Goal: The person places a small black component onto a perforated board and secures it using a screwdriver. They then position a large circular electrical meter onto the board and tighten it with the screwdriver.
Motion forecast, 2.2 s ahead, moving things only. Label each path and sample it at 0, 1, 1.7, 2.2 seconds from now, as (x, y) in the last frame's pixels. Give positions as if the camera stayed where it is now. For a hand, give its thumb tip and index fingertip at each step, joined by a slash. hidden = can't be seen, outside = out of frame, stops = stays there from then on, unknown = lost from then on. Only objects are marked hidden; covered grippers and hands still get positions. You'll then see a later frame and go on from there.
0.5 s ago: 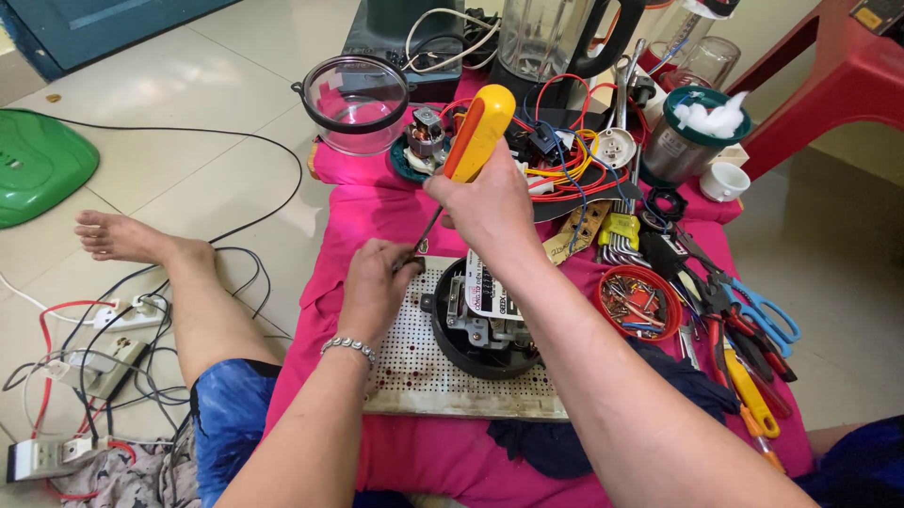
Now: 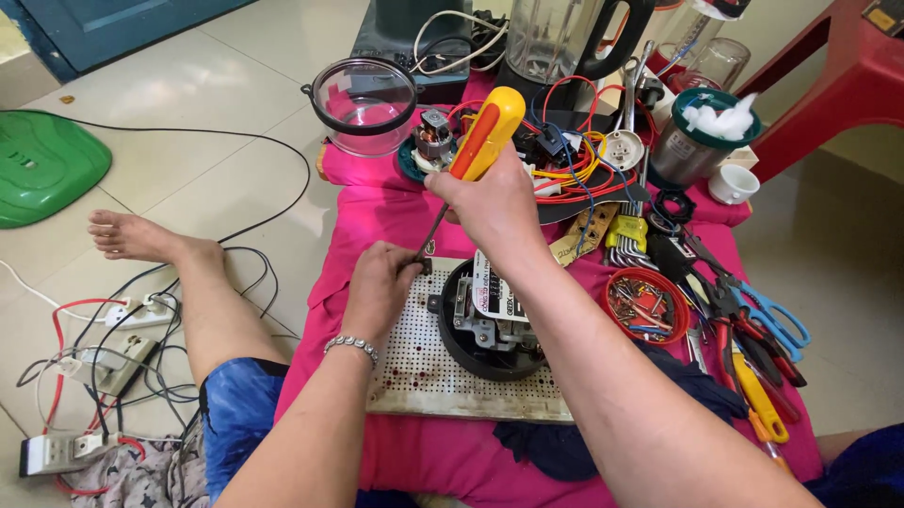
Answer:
yellow and red screwdriver: (475, 154) (474, 150) (485, 155) (528, 166)
left hand: (420, 268)/(418, 261) (423, 270)/(417, 261) (425, 267)/(419, 257) (420, 287)/(409, 276)
right hand: (432, 180)/(465, 152) (440, 183)/(470, 141) (452, 184)/(484, 137) (490, 178)/(521, 141)

